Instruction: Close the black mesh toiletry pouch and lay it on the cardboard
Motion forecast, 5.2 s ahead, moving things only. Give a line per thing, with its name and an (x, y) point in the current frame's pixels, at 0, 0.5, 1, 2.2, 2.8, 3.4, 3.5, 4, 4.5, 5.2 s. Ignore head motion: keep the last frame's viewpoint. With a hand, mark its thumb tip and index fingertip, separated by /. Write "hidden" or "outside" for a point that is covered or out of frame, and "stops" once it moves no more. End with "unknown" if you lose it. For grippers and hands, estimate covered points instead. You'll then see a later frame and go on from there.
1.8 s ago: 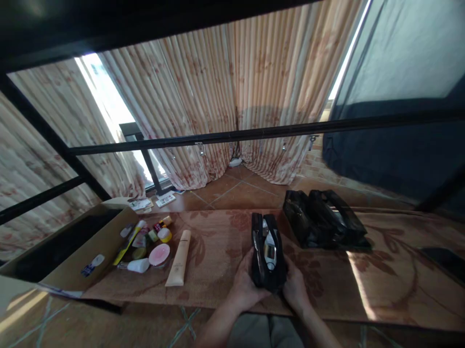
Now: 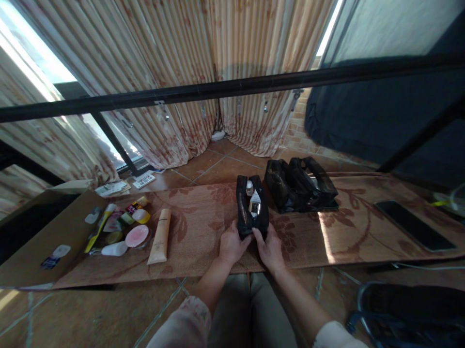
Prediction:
left hand: (251, 234)/(243, 224) (247, 234)/(243, 234) (245, 232)/(243, 231) (246, 234)/(246, 237) (248, 234)/(243, 237) (248, 236)/(242, 232) (248, 235)/(243, 232) (248, 236)/(244, 232) (245, 237)/(243, 233) (246, 237)/(242, 237)
right hand: (255, 229)/(259, 220) (261, 228)/(257, 227) (256, 229)/(257, 224) (257, 232)/(256, 232) (258, 232)/(257, 234) (252, 232)/(254, 228) (252, 232)/(255, 228) (253, 232)/(256, 230) (255, 232)/(257, 230) (257, 232)/(258, 233)

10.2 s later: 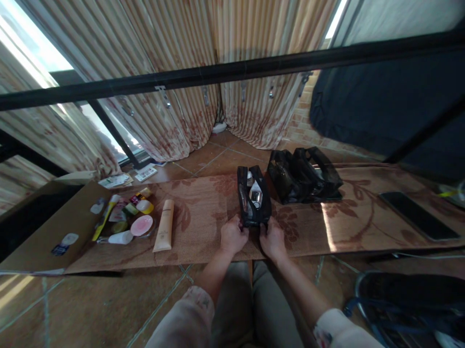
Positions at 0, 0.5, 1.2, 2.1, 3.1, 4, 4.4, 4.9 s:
black mesh toiletry pouch: (254, 196) (253, 196) (254, 196) (250, 195) (227, 226) (230, 223) (227, 209) (227, 208)
left hand: (243, 229)/(245, 225) (242, 228)/(244, 226) (239, 229)/(243, 228) (242, 223)/(243, 222) (257, 245)/(261, 247) (216, 245)/(206, 225) (210, 216)/(208, 213) (207, 210)/(206, 210)
right hand: (264, 225)/(260, 217) (264, 225)/(259, 217) (265, 224)/(260, 223) (263, 224)/(258, 220) (258, 226)/(252, 216) (256, 242)/(252, 223) (248, 219)/(250, 211) (251, 217)/(251, 212)

